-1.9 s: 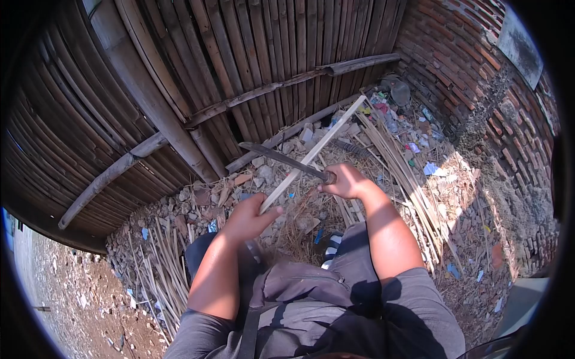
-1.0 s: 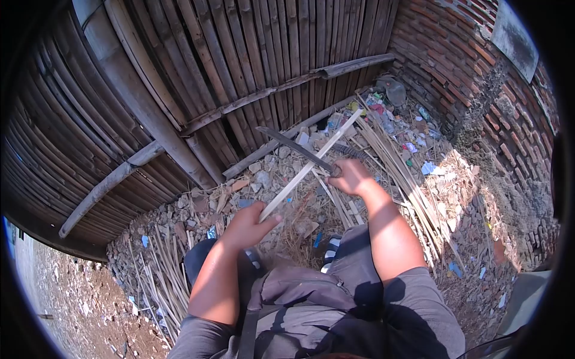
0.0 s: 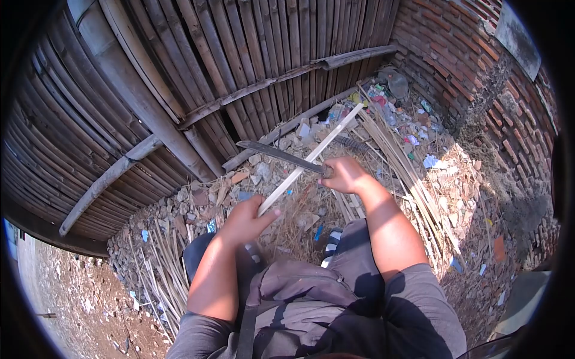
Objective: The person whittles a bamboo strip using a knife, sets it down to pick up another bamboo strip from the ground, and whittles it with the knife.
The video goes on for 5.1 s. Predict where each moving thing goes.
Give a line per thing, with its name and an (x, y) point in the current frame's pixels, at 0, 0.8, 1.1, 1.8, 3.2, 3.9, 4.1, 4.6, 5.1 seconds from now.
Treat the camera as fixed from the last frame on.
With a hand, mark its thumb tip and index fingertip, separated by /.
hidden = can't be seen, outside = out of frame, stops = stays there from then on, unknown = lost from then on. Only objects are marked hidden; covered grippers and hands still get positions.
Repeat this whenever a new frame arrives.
pale bamboo strip: (311, 158) (310, 162) (311, 163) (308, 168) (310, 159) (283, 132) (290, 131) (297, 117) (287, 136)
large dark-bladed knife: (287, 157) (285, 164) (286, 164) (287, 168) (288, 152) (366, 103) (363, 101) (311, 119) (278, 160)
left hand: (279, 213)/(267, 207) (280, 214)/(266, 210) (280, 214)/(267, 210) (282, 216)/(266, 212) (279, 211)/(266, 206) (264, 198)/(255, 197) (267, 197)/(258, 197) (269, 174)/(258, 185) (267, 196)/(255, 199)
right hand: (320, 183)/(324, 168) (319, 188)/(323, 174) (319, 189)/(323, 174) (319, 189)/(322, 175) (316, 185)/(326, 170) (352, 140)/(358, 140) (348, 138)/(354, 140) (332, 162)/(338, 154) (319, 179)/(323, 168)

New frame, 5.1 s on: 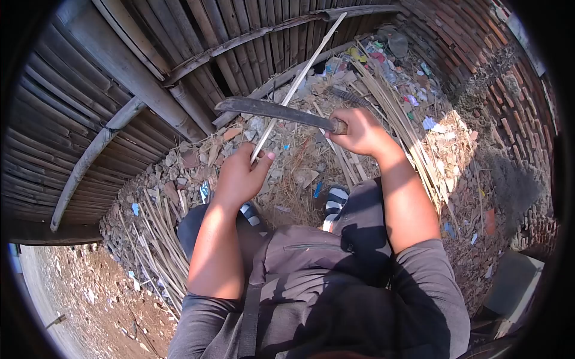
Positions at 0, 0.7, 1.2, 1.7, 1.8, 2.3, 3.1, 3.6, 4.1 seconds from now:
pale bamboo strip: (296, 85) (271, 87) (274, 90) (301, 95) (307, 92) (332, 97) (302, 95) (309, 97) (313, 96)
large dark-bladed knife: (283, 112) (288, 72) (275, 76) (261, 130) (280, 103) (301, 112) (313, 73) (334, 63) (276, 120)
left hand: (273, 154)/(258, 157) (243, 162)/(228, 158) (241, 161)/(229, 158) (260, 156)/(246, 155) (265, 153)/(250, 153) (285, 150)/(269, 148) (256, 152)/(241, 152) (264, 155)/(248, 156) (270, 155)/(256, 156)
right hand: (330, 135)/(334, 122) (319, 118)/(327, 106) (306, 120)/(312, 106) (311, 144)/(311, 128) (322, 131)/(323, 117) (340, 143)/(346, 132) (335, 117)/(340, 104) (340, 106)/(349, 96) (319, 141)/(321, 124)

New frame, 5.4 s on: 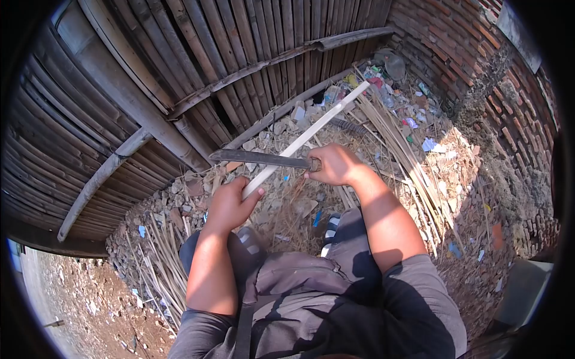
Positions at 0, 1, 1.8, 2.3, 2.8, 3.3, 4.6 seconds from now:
large dark-bladed knife: (267, 159) (303, 118) (299, 124) (282, 145) (283, 144) (282, 147) (282, 152)
right hand: (308, 178)/(311, 162) (324, 157)/(332, 142) (325, 160)/(331, 145) (317, 171)/(321, 155) (318, 171)/(321, 155) (316, 173)/(319, 157) (316, 176)/(318, 158)

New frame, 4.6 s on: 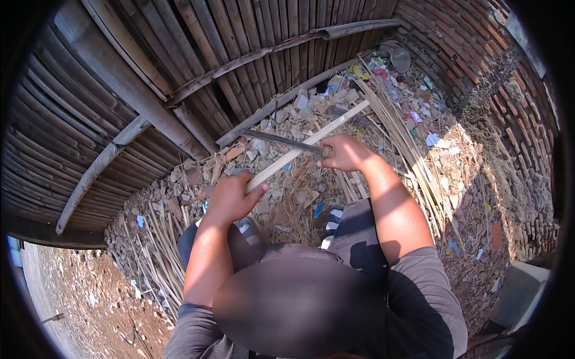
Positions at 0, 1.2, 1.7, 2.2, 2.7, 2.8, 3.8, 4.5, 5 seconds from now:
large dark-bladed knife: (285, 141) (298, 114) (278, 135) (300, 113) (301, 112) (300, 112) (287, 122) (289, 118) (303, 107)
right hand: (319, 167)/(322, 148) (327, 148)/(333, 135) (317, 160)/(322, 145) (328, 149)/(335, 131) (325, 150)/(331, 137) (325, 150)/(331, 137) (317, 158)/(320, 140) (321, 153)/(327, 139) (329, 145)/(336, 131)

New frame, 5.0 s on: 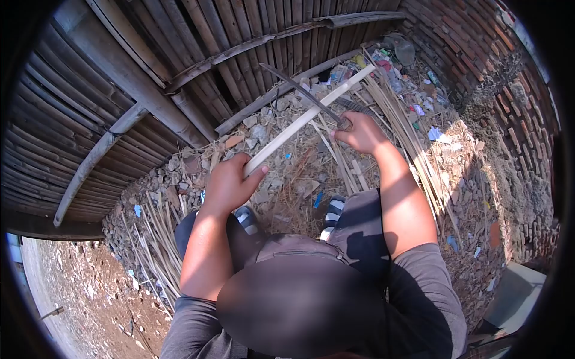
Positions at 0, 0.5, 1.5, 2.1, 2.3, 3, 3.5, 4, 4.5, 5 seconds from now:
pale bamboo strip: (307, 117) (308, 116) (304, 120) (305, 120) (305, 120) (305, 123) (305, 125) stops
large dark-bladed knife: (306, 94) (294, 108) (298, 104) (295, 109) (295, 108) (296, 108) (292, 112) (292, 113) (290, 115) (290, 117)
right hand: (332, 135)/(339, 120) (327, 141)/(332, 125) (328, 141)/(335, 127) (326, 141)/(333, 130) (327, 141)/(333, 128) (326, 142)/(334, 130) (324, 145)/(332, 131) stops

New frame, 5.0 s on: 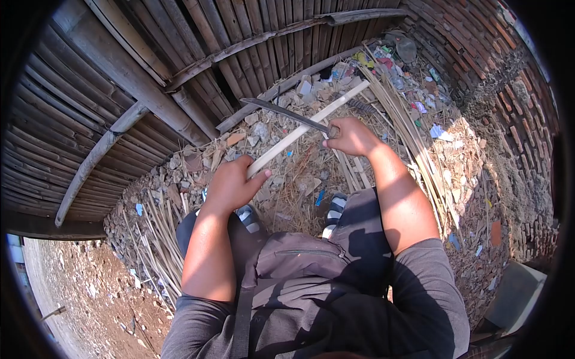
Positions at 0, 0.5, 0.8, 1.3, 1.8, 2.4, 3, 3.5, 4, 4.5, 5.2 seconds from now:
pale bamboo strip: (307, 126) (310, 130) (310, 132) (310, 134) (308, 139) (304, 121) (302, 109) (301, 104) (303, 104) stops
large dark-bladed knife: (291, 115) (289, 119) (287, 121) (288, 124) (286, 131) (299, 110) (273, 128) (273, 120) (290, 104) (289, 108) (286, 111)
left hand: (269, 172)/(250, 170) (271, 176)/(253, 172) (271, 177)/(254, 173) (272, 178)/(254, 175) (273, 181)/(254, 175) (267, 170)/(249, 166) (263, 164)/(246, 161) stops
right hand: (325, 145)/(331, 128) (324, 147)/(328, 131) (322, 150)/(325, 134) (321, 151)/(325, 135) (319, 155)/(323, 140) (334, 138)/(339, 122) (321, 147)/(322, 132) (317, 145)/(320, 131) (325, 138)/(330, 124) stops

